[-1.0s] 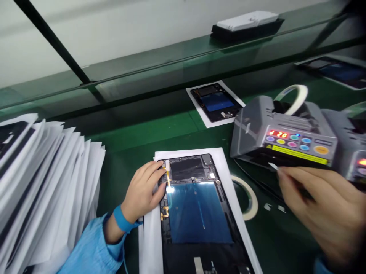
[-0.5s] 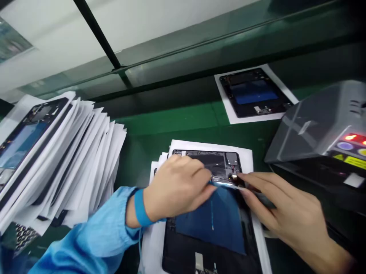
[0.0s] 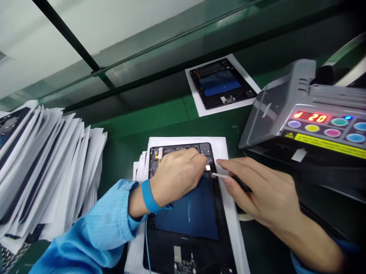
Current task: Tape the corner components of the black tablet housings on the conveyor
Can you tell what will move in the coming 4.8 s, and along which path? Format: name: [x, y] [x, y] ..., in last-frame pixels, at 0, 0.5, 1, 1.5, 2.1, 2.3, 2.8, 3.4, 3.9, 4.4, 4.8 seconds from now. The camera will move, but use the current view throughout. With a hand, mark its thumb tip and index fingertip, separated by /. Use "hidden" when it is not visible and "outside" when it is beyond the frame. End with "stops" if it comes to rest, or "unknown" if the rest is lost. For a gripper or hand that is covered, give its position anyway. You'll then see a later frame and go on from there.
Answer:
small white tape strip: [221, 176] [208, 173] [203, 173] [201, 175] [199, 173] [198, 173] [199, 172] [199, 172] [199, 171] [206, 162] [198, 157]
right hand: [223, 174]/[218, 164] [218, 174]/[212, 165] [215, 174]/[210, 166] [211, 175]/[206, 165] [211, 175]/[207, 166] [210, 175]/[207, 167] [211, 175]/[207, 166] [211, 175]/[207, 165] [210, 174]/[206, 165] [220, 166]/[216, 160] [214, 162]/[211, 156]

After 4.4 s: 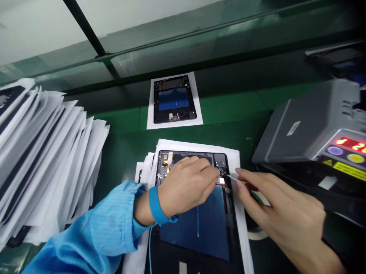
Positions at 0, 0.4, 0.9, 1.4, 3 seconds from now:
small white tape strip: [232, 177] [222, 170] [219, 169] [215, 171] [175, 192]
left hand: [218, 177]/[213, 180] [216, 177]/[211, 181] [217, 178]/[211, 181] [217, 179]/[210, 182] [148, 188]/[149, 163]
right hand: [238, 180]/[235, 173] [230, 174]/[229, 168] [228, 174]/[227, 167] [225, 174]/[222, 171] unknown

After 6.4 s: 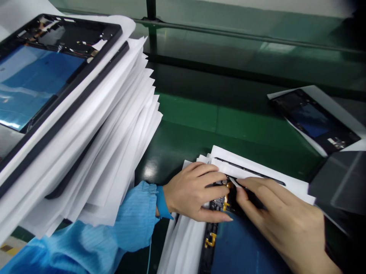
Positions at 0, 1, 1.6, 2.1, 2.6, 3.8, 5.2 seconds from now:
small white tape strip: [233, 181] [224, 180] [234, 181] stops
small white tape strip: outside outside outside outside [349, 238] [310, 239] [295, 220]
left hand: [238, 224]/[226, 193] [238, 229]/[226, 190] [235, 221]/[238, 184] [235, 226]/[242, 188] [239, 212]/[238, 190] [319, 231]/[288, 223] [295, 217]/[285, 224]
right hand: [239, 185]/[241, 185] [244, 191]/[233, 192] outside unknown

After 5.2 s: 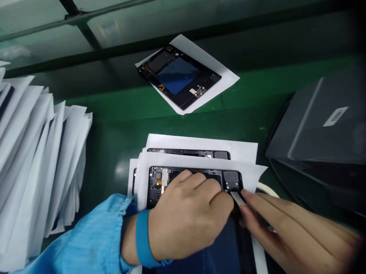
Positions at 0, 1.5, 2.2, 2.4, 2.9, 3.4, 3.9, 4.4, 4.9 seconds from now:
left hand: [223, 200]/[217, 211] [229, 205]/[219, 209] [229, 206]/[219, 208] [230, 207]/[220, 209] [230, 209]/[219, 210] [231, 206]/[219, 209] [230, 207]/[218, 209] [230, 215]/[216, 214] [230, 213]/[217, 211]
right hand: [245, 210]/[240, 199] [243, 202]/[234, 195] [241, 203]/[234, 196] [241, 204]/[233, 196] [241, 204]/[234, 194] [242, 203]/[235, 196] [240, 204]/[231, 195] unknown

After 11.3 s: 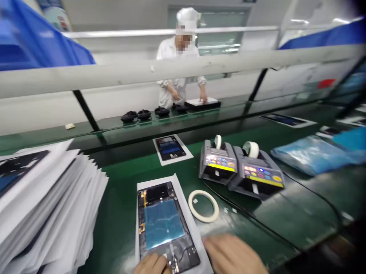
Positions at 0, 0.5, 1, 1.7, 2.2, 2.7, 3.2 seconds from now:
small white tape strip: [255, 188] [256, 186] [216, 210] [144, 199] [146, 200] stops
right hand: [223, 240]/[209, 233] [260, 194]/[259, 190] [221, 224]/[217, 222] [151, 200]/[149, 198] [151, 202]/[150, 200] [149, 204]/[148, 204] [218, 188]/[215, 176]

